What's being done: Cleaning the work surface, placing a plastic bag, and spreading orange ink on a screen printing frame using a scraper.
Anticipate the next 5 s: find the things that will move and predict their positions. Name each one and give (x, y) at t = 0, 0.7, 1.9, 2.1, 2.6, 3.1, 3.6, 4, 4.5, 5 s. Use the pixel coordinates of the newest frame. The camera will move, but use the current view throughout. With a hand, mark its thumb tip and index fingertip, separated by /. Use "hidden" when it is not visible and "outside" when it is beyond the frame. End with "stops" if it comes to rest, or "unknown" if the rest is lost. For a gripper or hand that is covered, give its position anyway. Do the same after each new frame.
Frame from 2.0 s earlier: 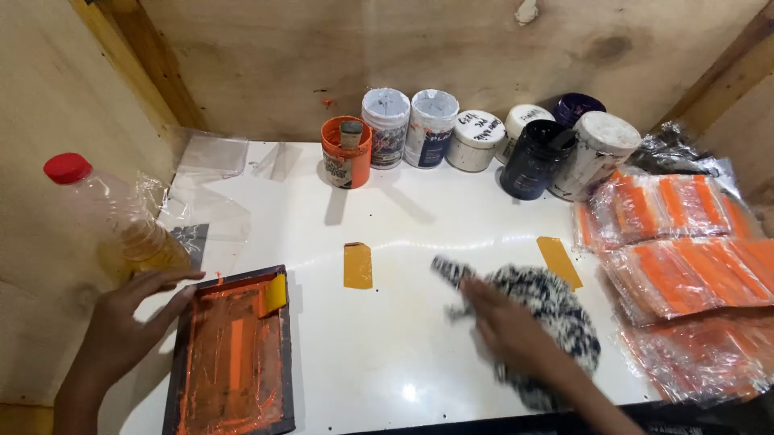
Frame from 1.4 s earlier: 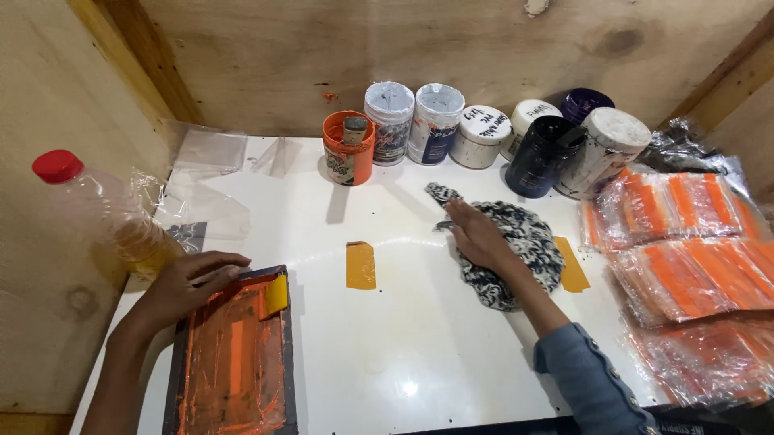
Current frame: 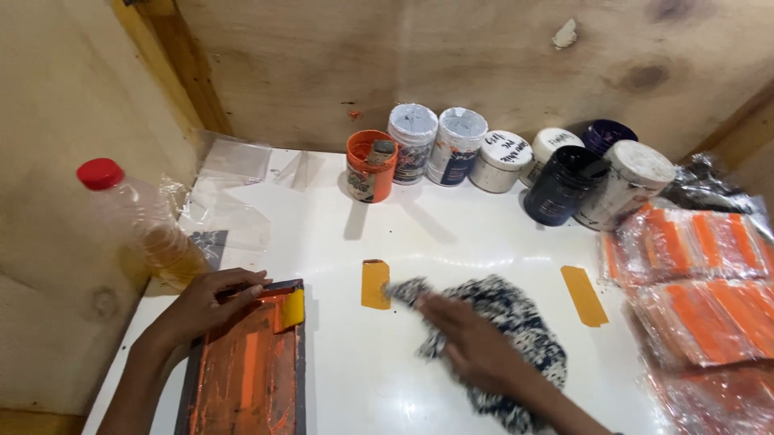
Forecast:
black and white patterned cloth: (498, 344) (450, 318) (308, 160) stops
clear plastic bag: (226, 227) (226, 227) (226, 227) (229, 233) (224, 231) (199, 191) (288, 234) (420, 318) (476, 310) (478, 288)
left hand: (259, 291)/(271, 284) (262, 288)/(272, 284) (403, 316)/(406, 314) (422, 353)/(430, 343) (324, 294)/(324, 256) (238, 198)/(210, 154) (281, 234)/(283, 225) (358, 301)/(370, 291) (418, 303)/(421, 288) (404, 299)/(404, 270)
right hand: (445, 349)/(419, 302) (461, 309)/(424, 290) (239, 191)/(237, 187) (230, 219)/(231, 203) (236, 206)/(232, 202) (241, 168)/(235, 166) (354, 230)/(340, 219) (469, 291)/(496, 307) (546, 276)/(539, 233) (550, 276)/(546, 275)

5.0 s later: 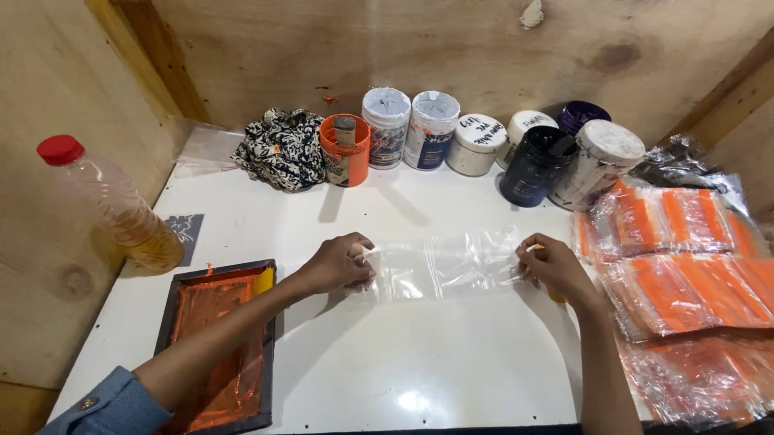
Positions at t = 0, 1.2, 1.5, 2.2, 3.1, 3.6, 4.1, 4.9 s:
clear plastic bag: (443, 267) (462, 269) (466, 268) (453, 271) (457, 263) stops
screen printing frame with orange ink: (218, 344) (218, 344) (218, 344) (218, 344) (223, 350) (257, 326) (371, 270) (376, 278)
yellow scraper: (262, 282) (262, 282) (262, 282) (262, 282) (262, 282) (304, 266) (407, 224) (408, 235)
left hand: (375, 281)/(377, 253) (393, 281)/(390, 249) (391, 287)/(389, 256) (380, 282)/(378, 247) (124, 353)/(144, 305) (134, 331)/(168, 277) (319, 247)/(316, 222) (334, 259)/(331, 234)
right hand: (520, 257)/(517, 257) (429, 282)/(419, 252) (415, 282)/(417, 248) (525, 268)/(531, 241) (265, 349)/(279, 289) (308, 338)/(322, 271) (422, 282)/(423, 233) (424, 287)/(424, 243)

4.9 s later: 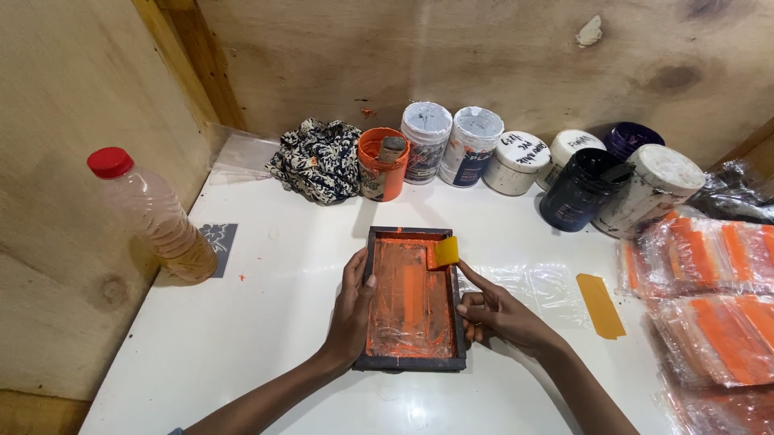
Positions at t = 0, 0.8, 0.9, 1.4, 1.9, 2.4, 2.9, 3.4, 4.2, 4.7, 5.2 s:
yellow scraper: (444, 253) (444, 255) (444, 254) (444, 254) (443, 253) (445, 240) (430, 236) (427, 236) (415, 239) (416, 244) (413, 255)
left hand: (372, 278)/(366, 249) (375, 280)/(369, 252) (374, 279)/(370, 252) (381, 264)/(379, 226) (377, 271)/(380, 240) stops
right hand: (461, 310)/(460, 261) (461, 312)/(458, 264) (460, 313)/(459, 265) (466, 258)/(461, 236) (450, 256)/(449, 242) (454, 244)/(455, 228) (444, 234)/(429, 216) (443, 243)/(422, 229) (432, 248)/(412, 242) (433, 250)/(425, 242) (432, 253)/(418, 250)

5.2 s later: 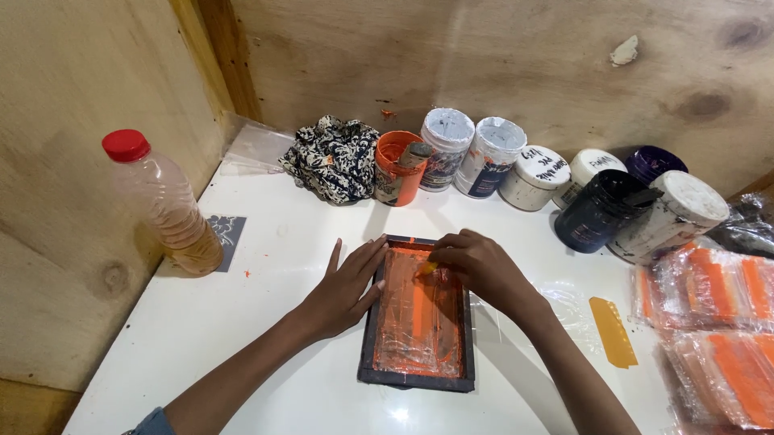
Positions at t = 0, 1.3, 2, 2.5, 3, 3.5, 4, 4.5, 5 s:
yellow scraper: (426, 268) (415, 262) (414, 277) (421, 277) (426, 276) (441, 252) (427, 245) (419, 248) (417, 256)
right hand: (445, 268)/(431, 264) (423, 271)/(402, 251) (422, 282)/(402, 275) (423, 284)/(408, 274) (426, 285)/(414, 275) (456, 263)/(432, 243) (443, 248)/(429, 234) (430, 253)/(421, 246) (432, 261)/(421, 260)

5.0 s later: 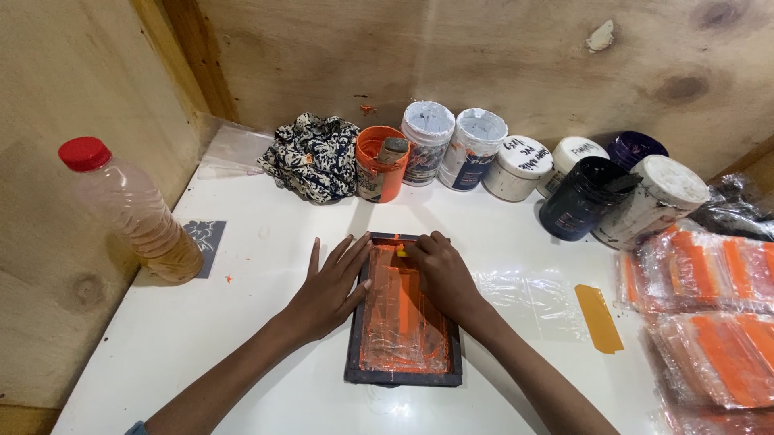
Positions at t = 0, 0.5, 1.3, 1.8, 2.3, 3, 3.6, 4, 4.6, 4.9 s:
yellow scraper: (402, 253) (399, 258) (396, 278) (397, 291) (397, 315) (418, 319) (395, 243) (390, 244) (384, 258) (383, 280)
right hand: (417, 257)/(406, 255) (416, 266)/(402, 261) (419, 281)/(402, 279) (416, 295)/(403, 292) (417, 319)/(403, 312) (441, 317)/(435, 321) (402, 242)/(394, 237) (397, 245)/(393, 243) (392, 260)/(385, 257) (396, 278)/(386, 281)

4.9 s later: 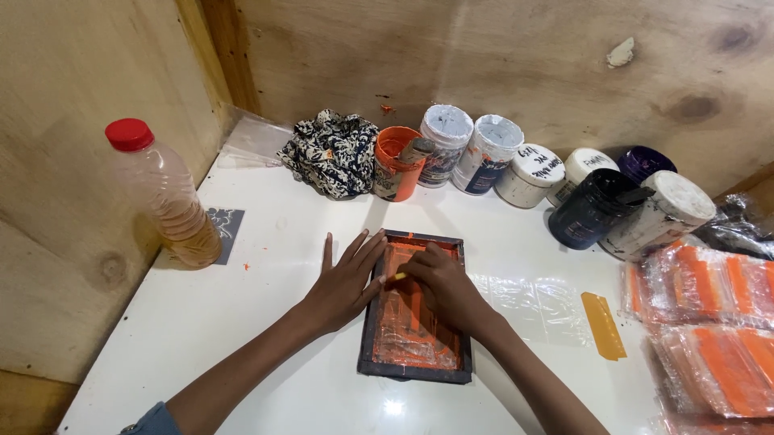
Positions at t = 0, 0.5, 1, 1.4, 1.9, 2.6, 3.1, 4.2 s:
yellow scraper: (399, 277) (410, 320) (434, 275) (414, 244) (413, 264) (412, 322) (425, 332) (455, 279)
right hand: (412, 275)/(401, 277) (429, 317)/(412, 317) (448, 273)/(441, 268) (421, 246)/(417, 245) (424, 266)/(418, 266) (424, 330)/(419, 315) (434, 340)/(419, 327) (466, 267)/(476, 257)

